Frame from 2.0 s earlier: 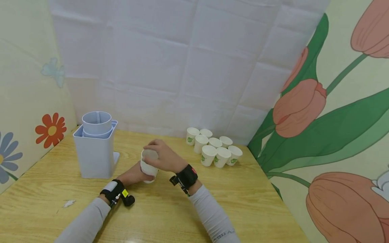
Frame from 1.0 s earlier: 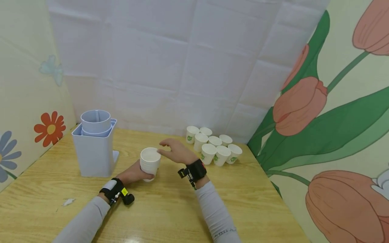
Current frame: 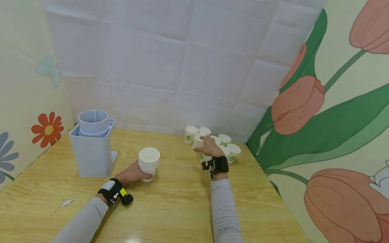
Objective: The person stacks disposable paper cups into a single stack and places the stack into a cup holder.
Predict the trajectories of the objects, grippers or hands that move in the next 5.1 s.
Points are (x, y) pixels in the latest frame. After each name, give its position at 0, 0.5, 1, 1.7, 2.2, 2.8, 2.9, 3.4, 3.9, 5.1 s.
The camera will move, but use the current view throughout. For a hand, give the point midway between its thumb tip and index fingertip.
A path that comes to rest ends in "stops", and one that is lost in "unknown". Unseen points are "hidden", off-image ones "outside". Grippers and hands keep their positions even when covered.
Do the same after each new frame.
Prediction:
white paper cup with green logo: (204, 157) (204, 158) (204, 157) (200, 157) (191, 154) (179, 143) (178, 142) (164, 136) (153, 147) (147, 151)
right hand: (205, 143) (208, 147) (209, 148) (207, 151) (198, 147) (186, 138) (184, 136) (175, 128) (161, 138) (150, 148)

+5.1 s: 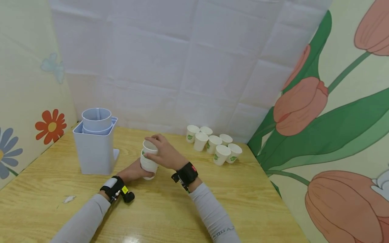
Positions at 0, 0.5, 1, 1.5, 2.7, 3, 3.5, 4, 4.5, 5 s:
white paper cup with green logo: (192, 133) (192, 133) (192, 133) (192, 133) (188, 132) (186, 129) (181, 125) (177, 133) (177, 133) (173, 132)
right hand: (152, 147) (149, 151) (152, 146) (178, 132) (197, 131) (194, 127) (190, 125) (186, 132) (185, 131) (178, 129)

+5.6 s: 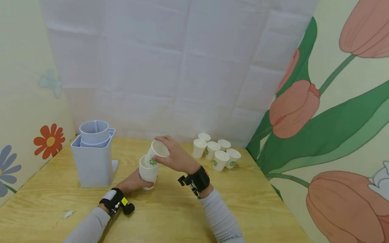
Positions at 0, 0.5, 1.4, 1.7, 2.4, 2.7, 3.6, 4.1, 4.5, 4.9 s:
white paper cup with green logo: (157, 153) (154, 158) (148, 161) (147, 163) (149, 161) hidden hidden hidden hidden hidden
white paper cup with green logo: (199, 148) (199, 148) (199, 148) (199, 148) (199, 148) (199, 148) (199, 148) (199, 154) (198, 154) (196, 157)
right hand: (161, 148) (157, 154) (151, 157) (151, 159) (152, 156) (159, 149) (192, 136) (199, 144) (198, 145) (195, 147)

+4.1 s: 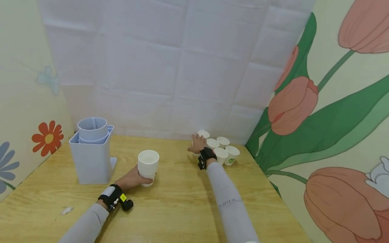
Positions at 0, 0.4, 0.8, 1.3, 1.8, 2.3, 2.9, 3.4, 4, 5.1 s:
white paper cup with green logo: (197, 151) (196, 151) (194, 154) (191, 159) (188, 162) (181, 166) (173, 150) (161, 143) (149, 152) (144, 159)
right hand: (198, 142) (197, 143) (194, 145) (192, 150) (193, 154) (186, 155) (183, 136) (176, 131) (155, 146) (150, 153)

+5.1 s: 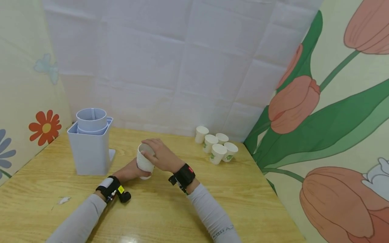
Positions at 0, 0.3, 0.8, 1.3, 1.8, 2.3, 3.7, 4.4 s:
right hand: (149, 147) (149, 148) (163, 138) (197, 135) (219, 141) (223, 146) (222, 146) (220, 147)

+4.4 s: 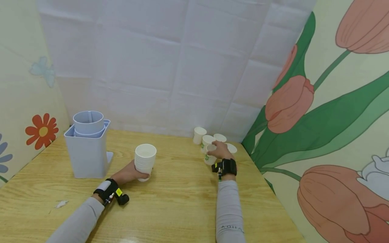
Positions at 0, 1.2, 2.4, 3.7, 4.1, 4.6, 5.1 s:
white paper cup with green logo: (210, 155) (204, 155) (160, 139) (144, 149) (142, 153) hidden hidden
right hand: (218, 148) (211, 145) (172, 128) (151, 145) (148, 150) (163, 143) (198, 135)

